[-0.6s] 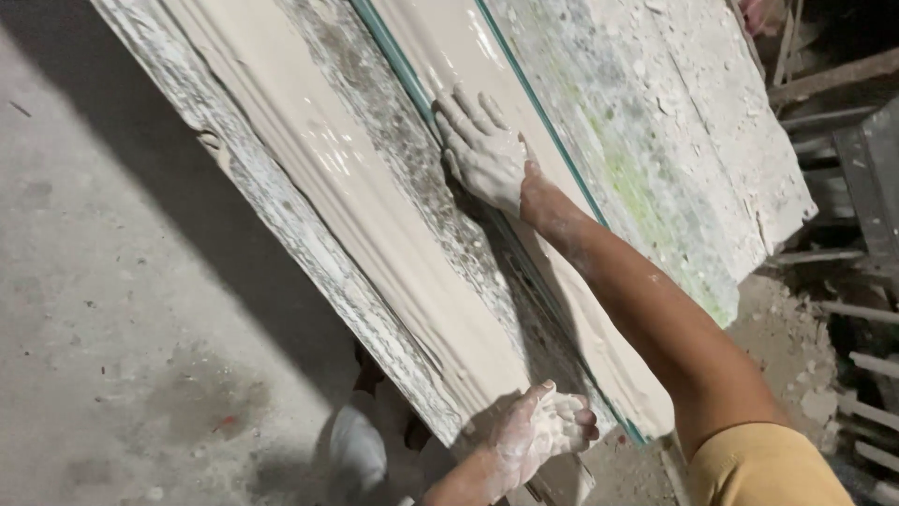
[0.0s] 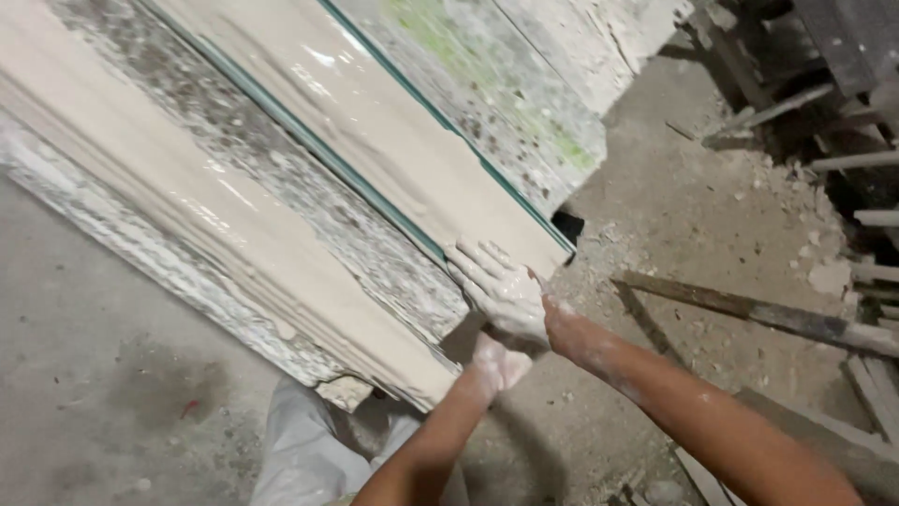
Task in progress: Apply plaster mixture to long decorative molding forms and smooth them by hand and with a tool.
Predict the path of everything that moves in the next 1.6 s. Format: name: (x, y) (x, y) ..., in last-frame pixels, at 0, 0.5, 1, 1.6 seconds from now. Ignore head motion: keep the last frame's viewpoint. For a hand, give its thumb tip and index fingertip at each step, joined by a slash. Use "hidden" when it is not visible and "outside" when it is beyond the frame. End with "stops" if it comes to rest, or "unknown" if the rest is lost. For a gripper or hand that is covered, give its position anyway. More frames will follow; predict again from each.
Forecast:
left hand: (514, 310)/(543, 307) (564, 326)/(555, 296) (133, 240)/(176, 206) outside
right hand: (479, 297)/(456, 263) (568, 364)/(557, 335) (456, 206)/(434, 222) outside/(362, 8)

